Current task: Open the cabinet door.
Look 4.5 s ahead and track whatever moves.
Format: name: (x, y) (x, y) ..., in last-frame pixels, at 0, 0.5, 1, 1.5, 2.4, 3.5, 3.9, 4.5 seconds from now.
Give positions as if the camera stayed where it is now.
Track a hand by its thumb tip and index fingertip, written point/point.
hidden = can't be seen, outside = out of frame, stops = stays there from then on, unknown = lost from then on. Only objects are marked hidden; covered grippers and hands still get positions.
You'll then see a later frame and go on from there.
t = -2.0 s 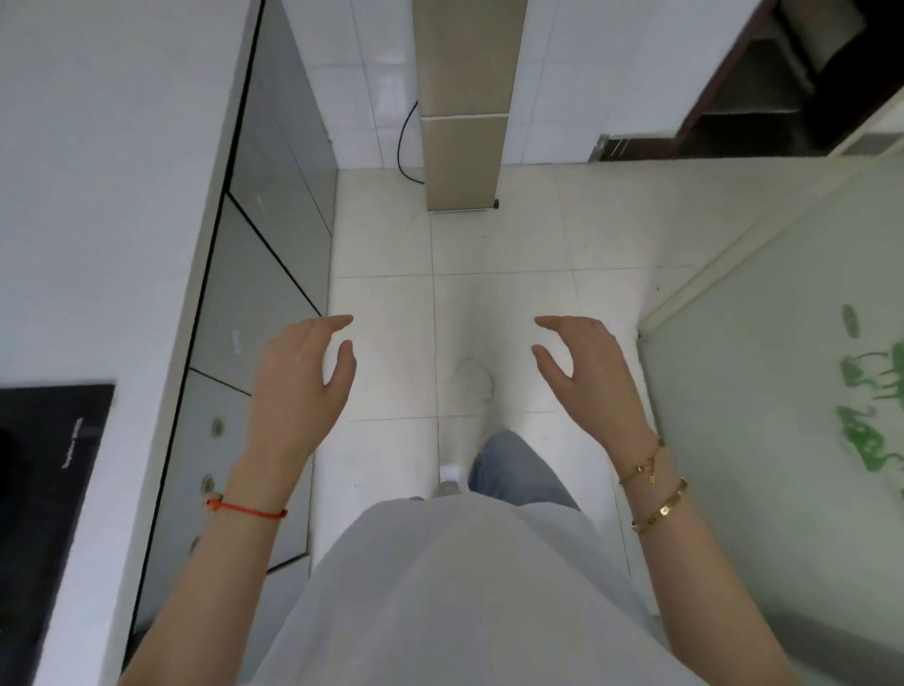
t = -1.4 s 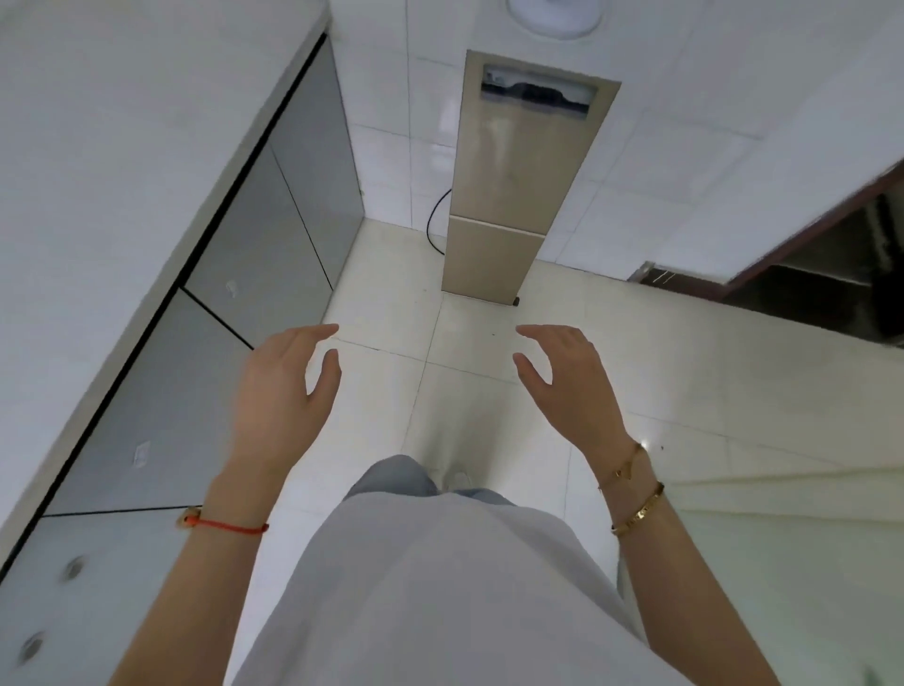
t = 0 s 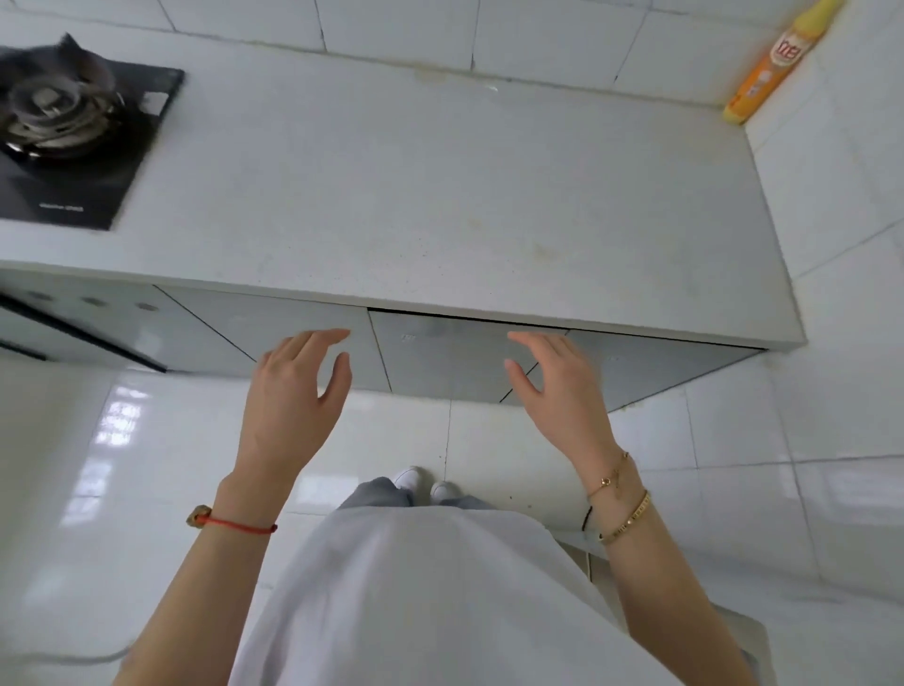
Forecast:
gray cabinet door with black trim: (290, 328) (290, 328) (290, 328) (290, 328) (290, 328) (298, 341) (296, 357) (284, 383)
left hand: (339, 362)/(343, 339) (289, 428)/(290, 401) (185, 477)/(195, 446) (247, 418)/(250, 399) (318, 351)/(317, 338) (323, 323)/(323, 316) (316, 354)/(305, 335) (317, 407)/(283, 385)
right hand: (513, 364)/(514, 341) (473, 393)/(471, 368) (402, 447)/(405, 417) (381, 420)/(381, 399) (375, 362)/(374, 344) (364, 351)/(368, 327) (358, 366)/(362, 343) (329, 422)/(327, 396)

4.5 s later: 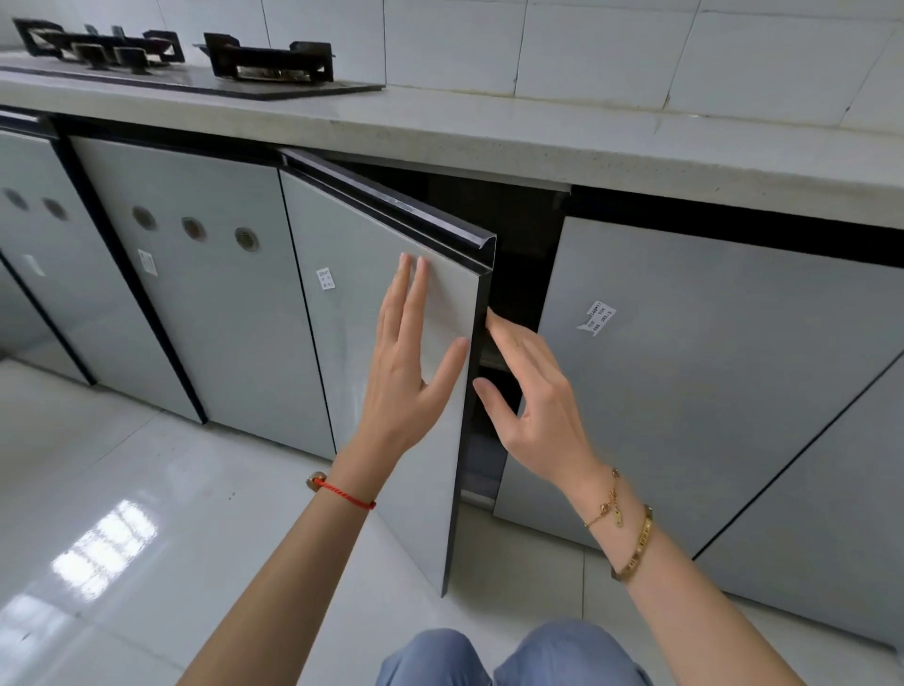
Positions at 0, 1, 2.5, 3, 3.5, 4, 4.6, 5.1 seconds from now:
gray cabinet door with black trim: (384, 361) (263, 379) (213, 361) (235, 364) stops
gray cabinet door with black trim: (685, 382) (685, 382) (685, 382) (685, 382) (685, 382) (712, 402) (705, 464) (810, 551)
left hand: (464, 333)/(420, 264) (182, 448)/(108, 386) (138, 445)/(54, 394) (402, 348)/(381, 300) (565, 319)/(542, 269) (561, 350)/(551, 301) (598, 459)/(613, 398) (777, 644)/(832, 577)
right hand: (474, 376)/(487, 317) (134, 442)/(119, 356) (169, 392)/(161, 314) (448, 309)/(461, 257) (563, 273)/(597, 216) (577, 301)/(611, 244) (633, 407)/(696, 333) (843, 586)/outside

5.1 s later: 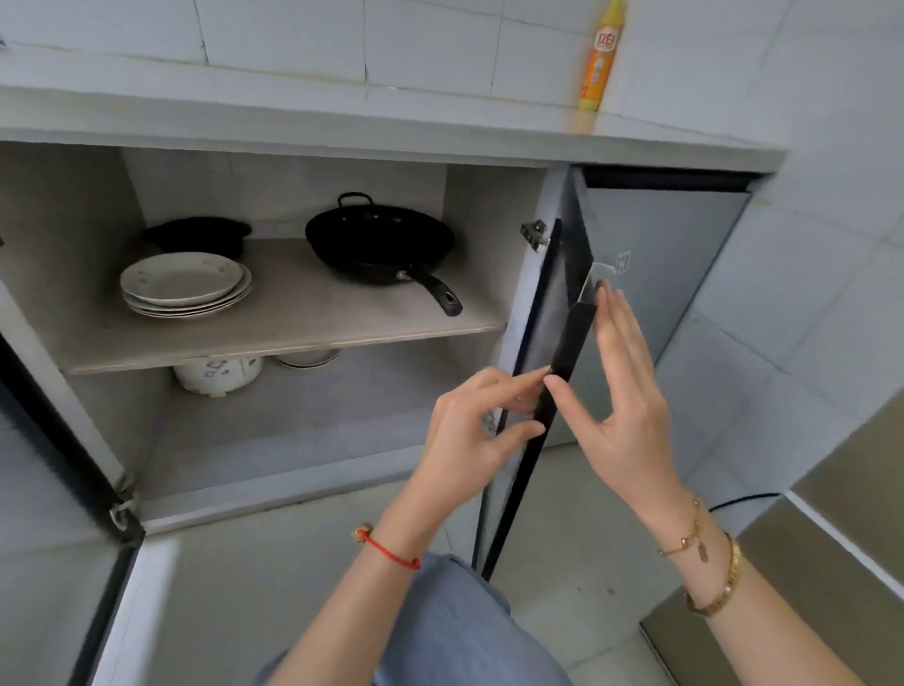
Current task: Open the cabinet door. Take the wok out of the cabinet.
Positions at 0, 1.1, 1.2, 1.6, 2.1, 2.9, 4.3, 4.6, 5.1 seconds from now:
gray cabinet door with black trim: (544, 375) (630, 366) (629, 364) (624, 368) (633, 370) (608, 345) stops
black wok with long handle: (379, 243) (379, 243) (379, 243) (379, 243) (379, 243) (379, 243) (386, 253) (386, 263) (394, 263)
left hand: (536, 427)/(547, 371) (740, 458)/(757, 385) (737, 456)/(758, 383) (724, 459)/(747, 388) (650, 399)/(658, 358) (385, 331)/(384, 305) (426, 291)/(420, 297) (431, 314)/(434, 322) (424, 335)/(428, 345)
right hand: (551, 370)/(602, 294) (807, 370)/(863, 318) (807, 370)/(865, 317) (802, 376)/(862, 318) (773, 365)/(812, 314) (494, 326)/(501, 291) (432, 317)/(438, 312) (434, 343)/(441, 343) (416, 361)/(418, 364)

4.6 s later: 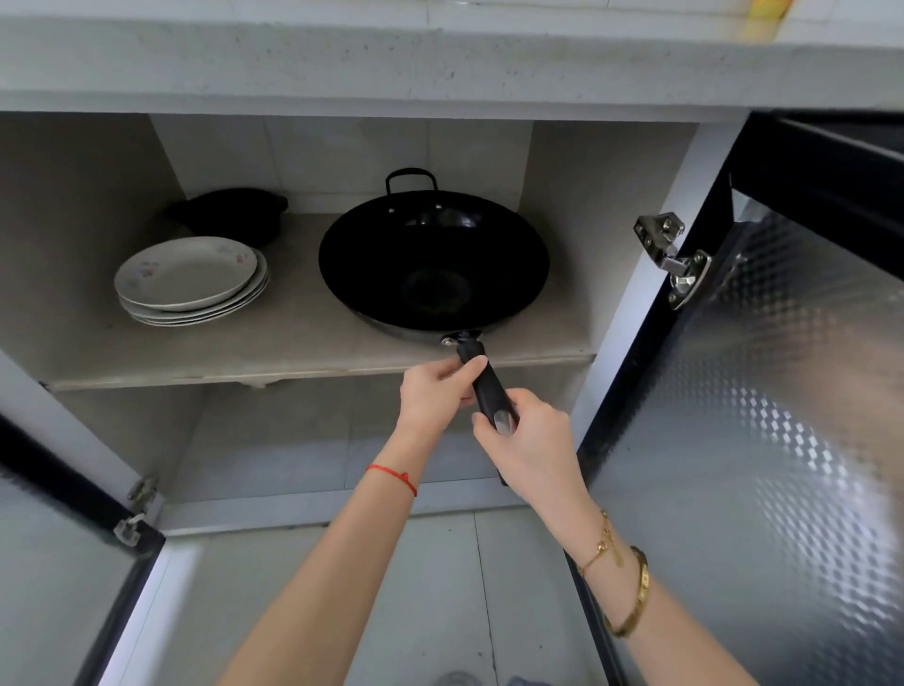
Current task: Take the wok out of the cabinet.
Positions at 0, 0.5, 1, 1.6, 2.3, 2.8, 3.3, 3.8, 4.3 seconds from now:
black wok with long handle: (434, 265) (443, 268) (441, 259) (442, 244) hidden hidden hidden hidden hidden
left hand: (481, 358)/(485, 369) (467, 389)/(472, 402) (482, 405)/(482, 406) outside unknown
right hand: (478, 410)/(489, 406) (449, 431)/(451, 438) (457, 450)/(460, 456) unknown

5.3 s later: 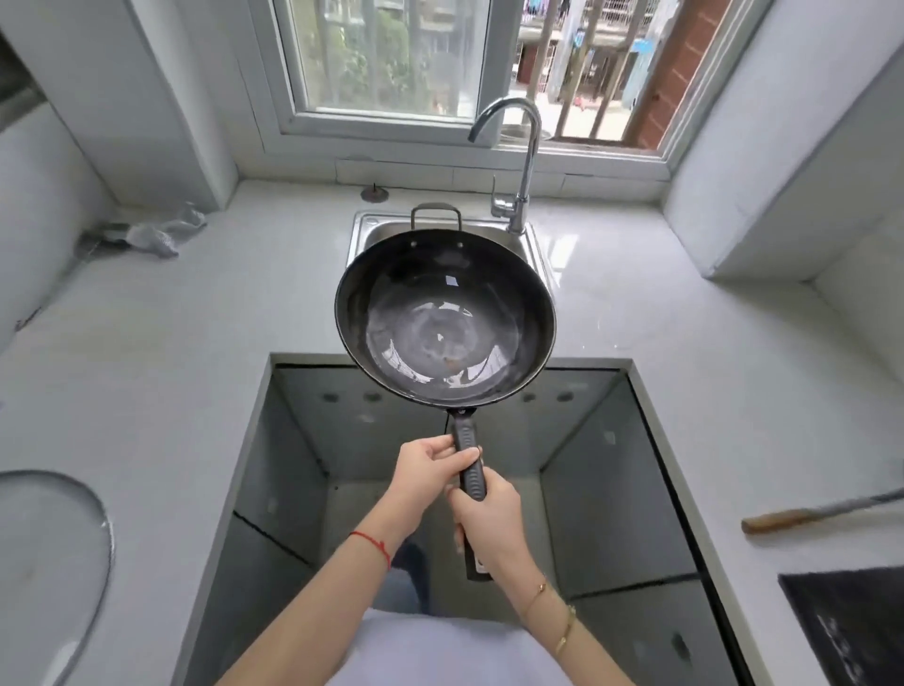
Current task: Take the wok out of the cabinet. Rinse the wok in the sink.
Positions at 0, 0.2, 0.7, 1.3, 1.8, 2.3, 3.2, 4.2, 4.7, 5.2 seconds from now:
black wok with long handle: (445, 318) (441, 255) (445, 218) (449, 231) stops
left hand: (476, 456)/(475, 447) (468, 366)/(466, 362) (463, 306)/(463, 305) (469, 310)/(466, 309) (468, 309)/(468, 308) (469, 311)/(466, 310) (468, 310)/(467, 307) (468, 312)/(464, 313) stops
right hand: (454, 487)/(453, 488) (445, 392)/(445, 390) (449, 322)/(449, 321) (454, 323)/(454, 321) (465, 321)/(475, 321) (497, 201)/(511, 189) (488, 197)/(489, 176) (502, 247)/(501, 245) (449, 318)/(455, 321) (451, 321)/(451, 329)

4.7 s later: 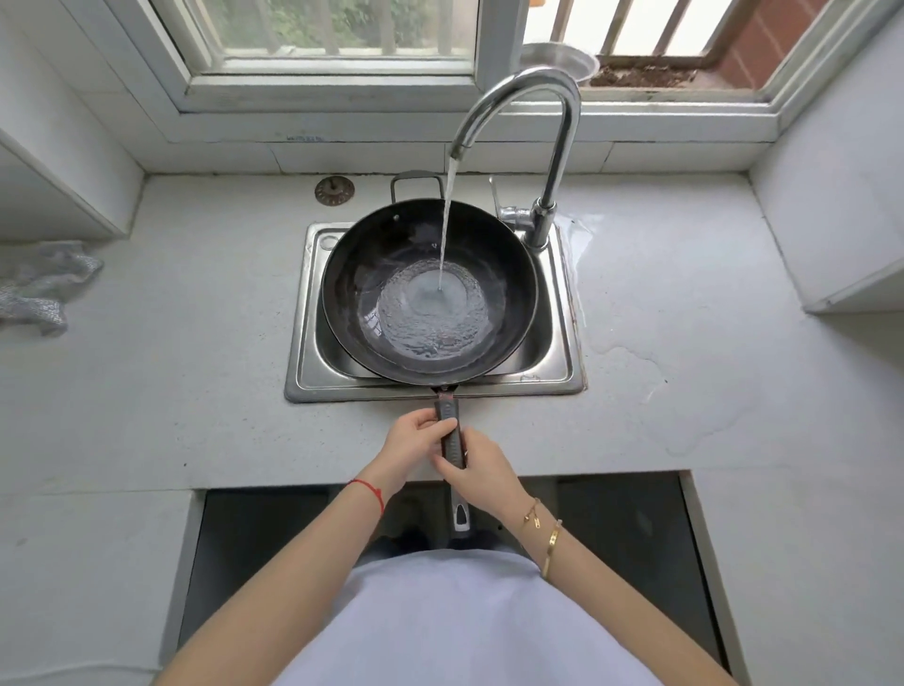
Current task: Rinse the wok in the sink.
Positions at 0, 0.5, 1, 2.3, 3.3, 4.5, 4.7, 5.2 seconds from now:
black wok with long handle: (429, 293) (426, 293) (423, 293) (419, 286) (415, 290) (407, 271) (409, 269) (388, 275)
left hand: (452, 424)/(450, 417) (453, 426)/(455, 422) (452, 427)/(459, 420) (457, 419)/(468, 416) (443, 419)/(450, 416) (443, 407)/(453, 401) stops
right hand: (429, 450)/(439, 448) (434, 442)/(434, 456) (435, 439)/(432, 453) (441, 437)/(438, 457) (432, 443)/(423, 454) (433, 432)/(430, 450) (435, 433)/(432, 449) (441, 440)/(437, 454)

